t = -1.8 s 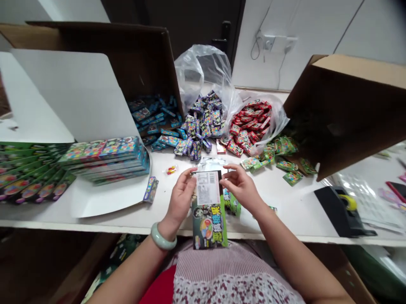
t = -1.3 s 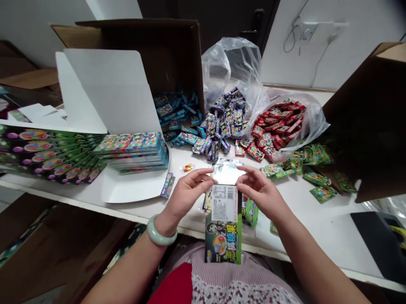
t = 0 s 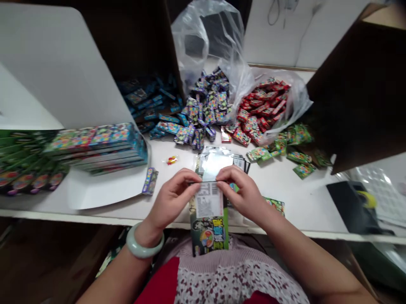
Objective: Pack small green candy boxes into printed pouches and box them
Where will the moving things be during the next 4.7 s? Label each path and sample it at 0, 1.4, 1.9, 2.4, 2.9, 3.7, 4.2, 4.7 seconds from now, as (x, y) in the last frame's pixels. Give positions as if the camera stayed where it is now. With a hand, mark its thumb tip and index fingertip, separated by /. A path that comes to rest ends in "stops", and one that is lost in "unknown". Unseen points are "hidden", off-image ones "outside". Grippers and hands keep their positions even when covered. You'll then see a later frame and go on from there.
green and black printed pouch: (209, 218) (210, 208) (210, 208) (210, 209) (213, 214) (203, 215) (206, 215) (192, 168)
left hand: (200, 184)/(201, 182) (197, 175)/(196, 172) (197, 174)/(196, 173) (197, 175)/(196, 173) (204, 179)/(203, 177) (203, 180)/(198, 178) (203, 183)/(201, 173) (176, 162)/(176, 155)
right hand: (219, 184)/(217, 183) (253, 188)/(255, 189) (254, 191)/(252, 187) (255, 190)/(255, 191) (234, 181)/(236, 181) (199, 174)/(204, 175) (194, 179)/(200, 186) (295, 162)/(296, 152)

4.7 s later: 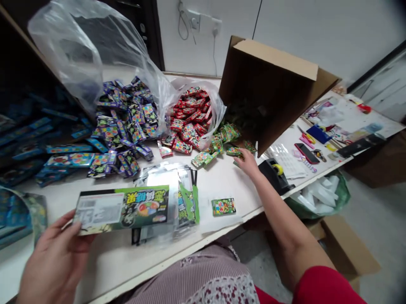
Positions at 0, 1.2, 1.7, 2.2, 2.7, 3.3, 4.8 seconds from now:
green and black printed pouch: (122, 209) (146, 222) (140, 216) (142, 216) (137, 225) (140, 226) (125, 218)
small green candy pack: (234, 152) (217, 169) (219, 173) (178, 195) (175, 203) (175, 203) hidden
small green candy pack: hidden (232, 176) (229, 176) (224, 175) stops
left hand: (90, 214)/(88, 204) (144, 238)/(156, 203) (146, 232)/(142, 197) (151, 235)/(139, 196) (146, 244)/(132, 203) (148, 247)/(136, 205) (137, 232)/(115, 202)
right hand: (231, 160)/(231, 152) (224, 166)/(224, 163) (217, 182)/(215, 167) (189, 208)/(171, 186) (185, 216)/(164, 203) (185, 214)/(164, 204) (172, 170)/(171, 153)

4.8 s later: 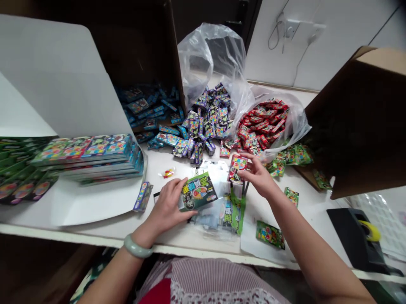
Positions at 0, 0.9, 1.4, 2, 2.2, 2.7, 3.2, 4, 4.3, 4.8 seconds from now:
green and black printed pouch: (190, 193) (193, 200) (193, 199) (194, 202) (193, 197) (187, 199) (183, 194) (183, 195) (187, 194) (193, 198)
small red candy pack: (238, 169) (226, 195) (228, 192) (226, 196) (220, 191) hidden hidden hidden hidden hidden
small purple candy pack: hidden hidden hidden hidden hidden (207, 147) (220, 147) (229, 174) (229, 174) (227, 193)
left hand: (194, 210)/(189, 178) (197, 219)/(193, 182) (197, 218)/(192, 180) (198, 220)/(194, 183) (198, 217)/(192, 180) (190, 216)/(183, 179) (189, 211)/(182, 177) (189, 211)/(183, 178) (191, 212)/(186, 178) (196, 218)/(193, 179)
right hand: (237, 172)/(238, 154) (228, 188)/(225, 179) (231, 185)/(228, 177) (223, 189)/(220, 180) (220, 187)/(220, 180) (208, 153)/(209, 146) (224, 149)/(225, 146) (228, 185)/(226, 169) (231, 185)/(224, 165) (234, 202)/(215, 183)

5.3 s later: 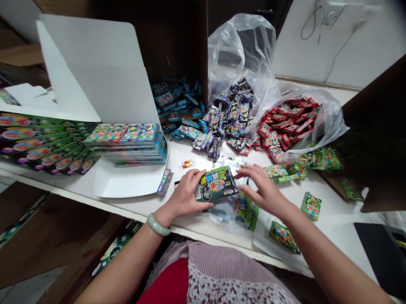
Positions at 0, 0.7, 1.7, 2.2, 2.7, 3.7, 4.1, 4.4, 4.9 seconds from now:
green and black printed pouch: (209, 186) (187, 194) (200, 181) (210, 189) (212, 188) (208, 194) stops
small blue candy pack: hidden (183, 132) (232, 179) (247, 188) (237, 181) hidden hidden hidden hidden
left hand: (214, 206)/(210, 171) (195, 222)/(183, 175) (206, 197)/(198, 167) (212, 210)/(211, 172) (216, 208)/(212, 173) (265, 216)/(269, 202) (272, 215)/(272, 208) (277, 211)/(274, 208) (273, 208)/(270, 201)
right hand: (237, 190)/(232, 174) (186, 137)/(187, 133) (227, 189)/(231, 168) (255, 205)/(241, 182) (238, 196)/(235, 174) (305, 226)/(301, 220) (293, 238)/(292, 229) (317, 236)/(314, 229) (304, 225)/(302, 218)

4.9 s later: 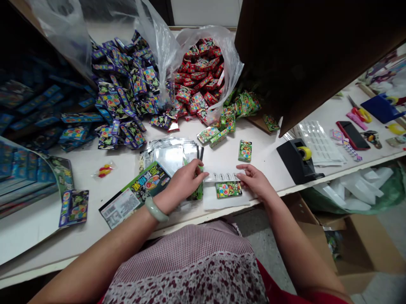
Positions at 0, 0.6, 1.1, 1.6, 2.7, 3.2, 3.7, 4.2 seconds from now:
white sticker strip: (223, 177) (224, 174) (225, 169) (225, 168) (226, 170) (221, 170) (221, 169) (212, 166)
left hand: (208, 174)/(205, 169) (212, 176)/(212, 166) (213, 169)/(214, 167) (214, 167)/(213, 170) stops
right hand: (236, 175)/(237, 169) (236, 176)/(238, 170) (237, 167)/(237, 169) (238, 165)/(240, 169) (233, 174)/(233, 165) (226, 170)/(228, 172) (226, 170)/(228, 173) (216, 165)/(215, 163)

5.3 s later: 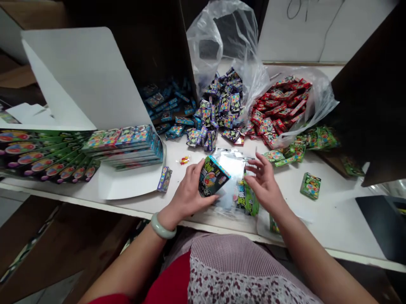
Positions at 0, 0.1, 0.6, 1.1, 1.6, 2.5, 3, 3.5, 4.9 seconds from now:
green and black printed pouch: (211, 179) (212, 177) (216, 200) (214, 202) (212, 204) (213, 202) (215, 201) (213, 200) (107, 133)
left hand: (218, 196)/(209, 159) (220, 195)/(203, 155) (212, 192)/(206, 173) (208, 175)/(209, 166) (212, 171)/(210, 173) (210, 182)/(211, 181) (211, 177)/(214, 176) (212, 173)/(214, 175) (105, 137)/(116, 126)
right hand: (245, 174)/(252, 155) (237, 168)/(239, 151) (234, 168)/(225, 165) (235, 175)/(235, 163) (226, 176)/(230, 156) (235, 185)/(231, 174) (235, 172)/(236, 172) (217, 170)/(221, 173) (195, 185)/(198, 185)

